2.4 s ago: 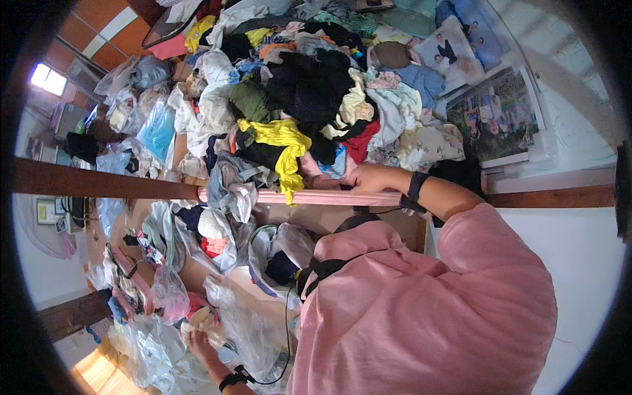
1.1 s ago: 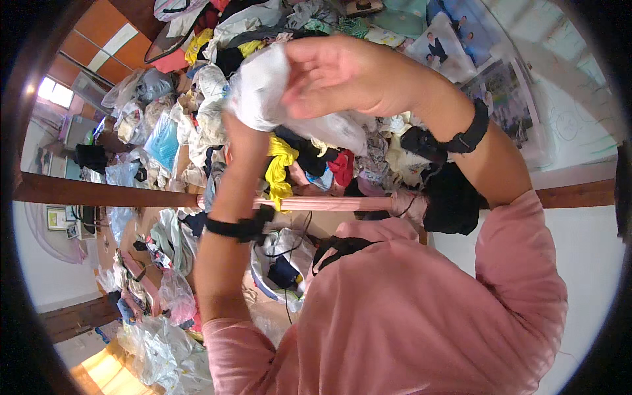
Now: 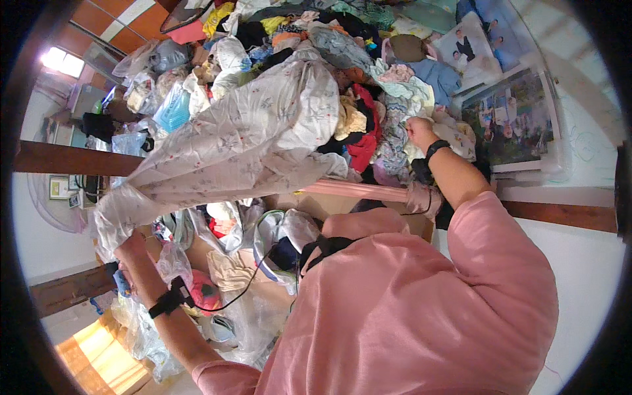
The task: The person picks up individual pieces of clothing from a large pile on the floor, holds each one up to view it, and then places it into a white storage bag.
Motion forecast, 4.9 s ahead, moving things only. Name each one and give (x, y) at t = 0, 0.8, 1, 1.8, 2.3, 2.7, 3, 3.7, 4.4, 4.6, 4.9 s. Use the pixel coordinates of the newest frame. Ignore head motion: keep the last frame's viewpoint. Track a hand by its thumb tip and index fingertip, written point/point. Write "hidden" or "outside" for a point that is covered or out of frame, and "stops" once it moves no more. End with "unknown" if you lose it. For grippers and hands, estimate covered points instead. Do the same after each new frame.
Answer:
white floral-print sheet: (237, 138) (280, 142) stops
pastel zigzag-patterned garment: (397, 133) (430, 81) (422, 74) (192, 142) (161, 163) (198, 142) (195, 166) (183, 206) (345, 247) (366, 265) (376, 269)
left hand: (110, 229)/(109, 211) (282, 180)/(271, 143) (347, 174)/(302, 70) (107, 183)/(95, 169) (60, 207)/(57, 227) (103, 201)/(99, 188) (80, 128)/(98, 121) (125, 195)/(107, 153) (356, 324)/(358, 290) (377, 350)/(385, 312) (377, 354)/(377, 325)
right hand: (398, 121)/(403, 125) (488, 73)/(461, 39) (491, 58)/(453, 3) (278, 31)/(268, 26) outside outside (142, 44)/(150, 67) (167, 202)/(128, 175) (319, 188)/(265, 175) (338, 235)/(312, 219) (364, 277)/(352, 258)

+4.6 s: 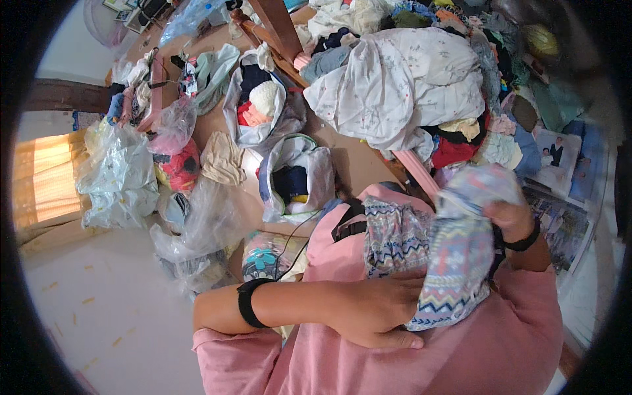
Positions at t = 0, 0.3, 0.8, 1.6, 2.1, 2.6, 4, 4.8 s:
pastel zigzag-patterned garment: (444, 252) (424, 260) (406, 204) (382, 194) (299, 158) (295, 186) (297, 181) (297, 181)
white shirt: (501, 150) (501, 150) (501, 150) (501, 150) hidden hidden (499, 153) (608, 167)
left hand: (418, 343)/(445, 308) (394, 345)/(404, 314) (400, 222)/(394, 210) (357, 220)/(352, 191) (292, 172)/(285, 143) (293, 186)/(290, 184) (288, 161)/(287, 160) (436, 114)/(441, 94)
right hand: (490, 211)/(466, 178) (427, 262)/(423, 236) (452, 203)/(424, 197) (377, 200)/(359, 172) (280, 165)/(268, 125) (357, 177)/(359, 161) (488, 158)/(487, 160) unknown

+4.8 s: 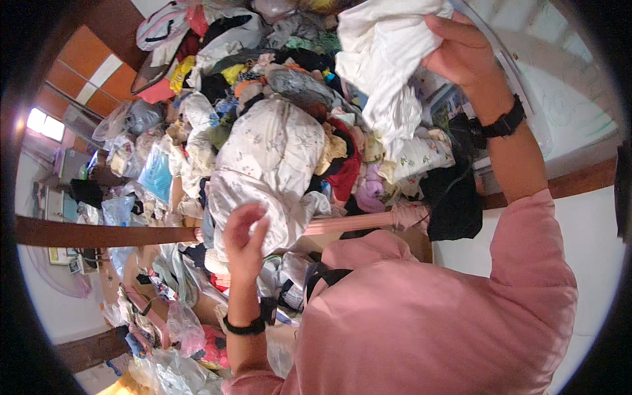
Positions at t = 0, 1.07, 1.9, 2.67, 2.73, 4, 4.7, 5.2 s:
white shirt: (390, 59) (137, 101) (241, 103) (188, 207) (168, 203) (215, 132) (274, 125) (210, 148)

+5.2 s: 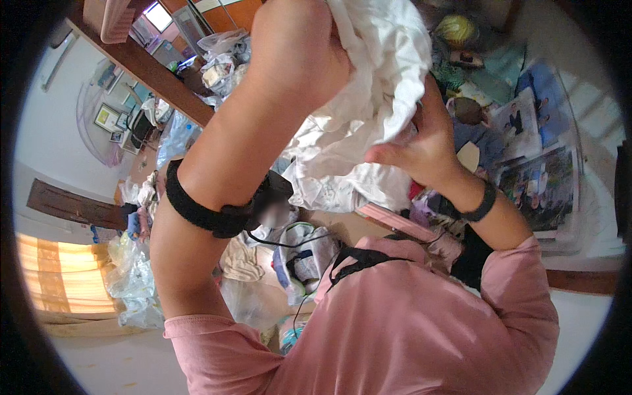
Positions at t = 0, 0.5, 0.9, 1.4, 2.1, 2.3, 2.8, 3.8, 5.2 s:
white shirt: (365, 89) (273, 127) (264, 147) (289, 101) (271, 149) (313, 134) (313, 101) (359, 76) (359, 126)
left hand: outside (184, 49)/(194, 38) (165, 78)/(175, 69) (183, 122)/(162, 95) (257, 46)/(247, 36) (283, 132)/(252, 77) (216, 58)/(207, 9) outside/(239, 9) (336, 207)/(344, 172)
right hand: (371, 164)/(415, 59) (374, 55)/(373, 48) (323, 96)/(317, 84) outside (334, 122)/(326, 105) (312, 38)/(299, 42) (432, 32)/(446, 20) outside (365, 148)/(370, 88)

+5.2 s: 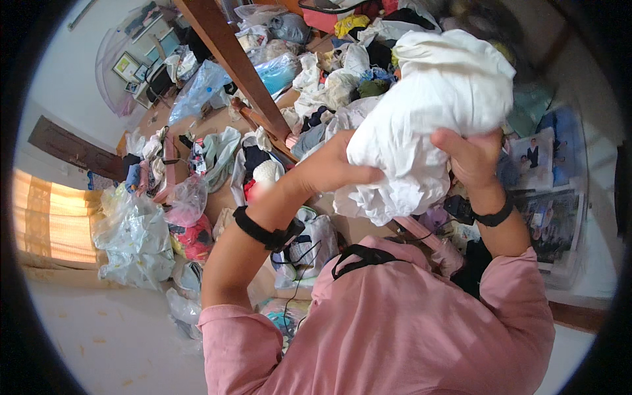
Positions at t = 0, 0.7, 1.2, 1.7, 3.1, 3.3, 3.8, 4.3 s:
white shirt: (425, 118) (446, 259) (417, 231) (399, 268) (365, 221) (373, 214) (336, 187) (347, 166)
left hand: (381, 192)/(391, 161) (410, 333)/(432, 294) (413, 299)/(416, 285) (374, 276)/(387, 250) (350, 240)/(354, 197) (338, 239)/(350, 205) (322, 212)/(327, 181) (337, 182)/(334, 155)
right hand: (432, 139)/(445, 87) (501, 251)/(486, 245) (435, 206)/(437, 195) (387, 253)/(384, 241) (356, 167)/(365, 165) (370, 144)/(382, 157) (378, 210)/(381, 163) (360, 176)/(356, 149)

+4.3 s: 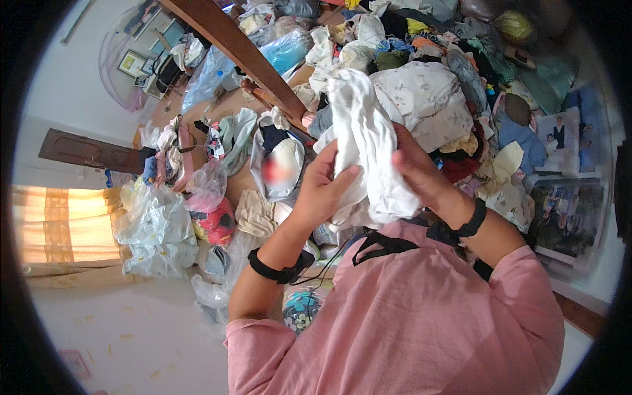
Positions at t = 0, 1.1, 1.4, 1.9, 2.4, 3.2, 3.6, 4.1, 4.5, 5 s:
white shirt: (367, 148) (330, 94) (323, 98) (362, 98) (379, 81) (388, 103) (374, 123) (379, 109) (376, 123) (368, 159)
left hand: (357, 167)/(352, 136) (289, 112)/(277, 75) (251, 91)/(268, 52) (349, 104)/(334, 71) (218, 91)/(215, 68) (354, 23)/(347, 57) (366, 100)/(376, 43) (324, 139)/(338, 99) (299, 152)/(321, 133) (295, 152)/(272, 147)
right hand: (382, 161)/(377, 128) (370, 91)/(361, 65) (439, 83)/(416, 46) (369, 96)/(363, 75) (483, 25)/(474, 1) (419, 3)/(406, 23) (396, 9)/(369, 6) (419, 109)/(381, 51) (453, 160)/(447, 117) (447, 205)/(468, 187)

